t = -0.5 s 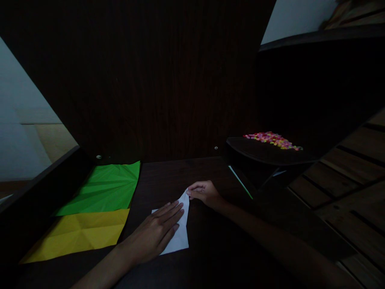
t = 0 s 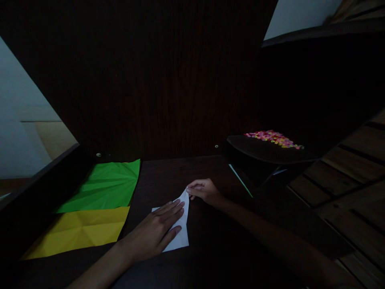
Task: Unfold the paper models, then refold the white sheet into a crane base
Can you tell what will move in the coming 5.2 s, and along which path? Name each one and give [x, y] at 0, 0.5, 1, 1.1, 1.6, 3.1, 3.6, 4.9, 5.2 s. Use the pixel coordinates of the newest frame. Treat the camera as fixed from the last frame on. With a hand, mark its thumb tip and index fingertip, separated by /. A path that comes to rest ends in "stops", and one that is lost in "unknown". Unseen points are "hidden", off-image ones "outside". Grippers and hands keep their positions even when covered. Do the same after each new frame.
white folded origami paper: [179, 226] [180, 229] [181, 230] [181, 234] [180, 242] [177, 241] [171, 237] [186, 241] [186, 242]
left hand: [179, 231]/[188, 211] [178, 233]/[192, 214] [178, 234]/[193, 215] [179, 236]/[194, 216] [185, 231]/[193, 220] [183, 231]/[187, 204] [183, 204]/[183, 196] [191, 200]/[188, 204] [191, 202]/[189, 204]
right hand: [186, 191]/[186, 190] [185, 190]/[186, 192] [185, 190]/[186, 193] [185, 188]/[187, 194] [184, 194]/[185, 196] stops

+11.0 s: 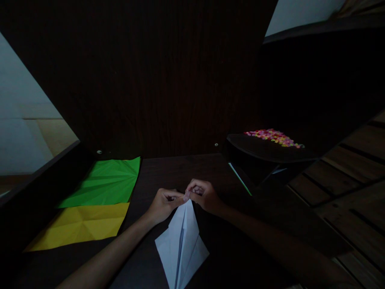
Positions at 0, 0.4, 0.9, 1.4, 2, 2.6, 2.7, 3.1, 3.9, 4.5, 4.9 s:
white folded origami paper: [182, 242] [182, 242] [182, 243] [183, 241] [182, 239] [184, 227] [184, 222] [187, 215] [184, 208] [185, 213] [183, 221]
left hand: [189, 198]/[191, 201] [189, 198]/[191, 202] [189, 197]/[191, 202] [189, 198]/[190, 202] [188, 194]/[188, 196] [181, 187]/[182, 190] [182, 187]/[183, 189] [183, 196]/[183, 191] [179, 192]/[179, 191] [182, 194]/[179, 199] [185, 197]/[183, 202]
right hand: [186, 194]/[188, 195] [187, 193]/[188, 195] [186, 194]/[187, 195] [186, 192]/[187, 195] [186, 189]/[186, 193] [185, 192]/[187, 196] [186, 189]/[188, 193] [188, 186]/[189, 190] [185, 194]/[191, 195] [186, 188]/[189, 194] [184, 190]/[187, 195]

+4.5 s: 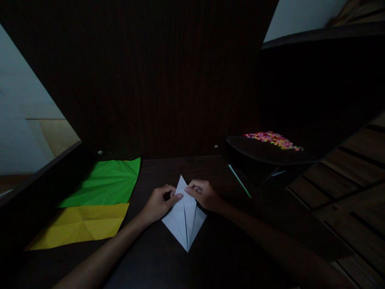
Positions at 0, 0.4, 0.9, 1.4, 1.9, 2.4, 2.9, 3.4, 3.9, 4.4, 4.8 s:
white folded origami paper: [185, 214] [182, 222] [181, 230] [181, 231] [179, 235] [175, 242] stops
left hand: [182, 195]/[178, 200] [185, 198]/[183, 203] [186, 204]/[185, 208] [186, 205]/[184, 208] [188, 198]/[186, 204] [190, 201]/[189, 208] [190, 204]/[187, 211] [190, 206]/[185, 214] stops

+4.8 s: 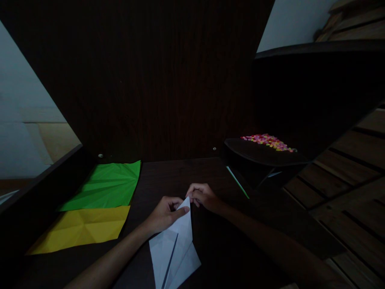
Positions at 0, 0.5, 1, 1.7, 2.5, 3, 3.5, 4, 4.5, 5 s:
white folded origami paper: [175, 245] [177, 239] [177, 237] [179, 239] [180, 239] [179, 239] [180, 238] [180, 235] [181, 225] [183, 216]
left hand: [191, 209]/[186, 216] [191, 203]/[184, 211] [191, 203]/[184, 211] [190, 205]/[186, 212] [191, 203]/[187, 210] [191, 203]/[186, 210] [190, 202]/[186, 209] [193, 204]/[189, 212] [184, 193]/[181, 201] [182, 203]/[182, 205]
right hand: [190, 195]/[188, 199] [190, 189]/[189, 194] [186, 189]/[189, 194] [186, 190]/[191, 196] [189, 188]/[191, 196] [188, 191]/[189, 195] [188, 194]/[190, 196] [187, 192]/[189, 194] [185, 203]/[189, 203] [186, 203]/[190, 204]

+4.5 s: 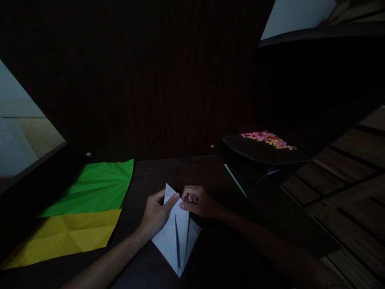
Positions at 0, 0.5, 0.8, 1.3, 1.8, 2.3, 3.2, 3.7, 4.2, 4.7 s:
white folded origami paper: [176, 230] [178, 219] [178, 223] [178, 223] [178, 223] [178, 224] [178, 223] [178, 223] [177, 218] [178, 219]
left hand: [180, 195]/[176, 203] [177, 205]/[177, 207] [171, 210]/[168, 215] [171, 208]/[164, 217] [171, 208]/[163, 216] [170, 208]/[163, 216] [171, 208]/[164, 217] [171, 209]/[166, 214] [171, 210]/[174, 205] [171, 217]/[175, 208]
right hand: [181, 205]/[185, 205] [182, 204]/[186, 206] [181, 209]/[186, 209] [180, 209]/[190, 208] [180, 210]/[190, 207] [177, 211]/[190, 206] [180, 210]/[189, 206] [180, 210]/[189, 206] [181, 210]/[183, 198] [181, 210]/[179, 212]

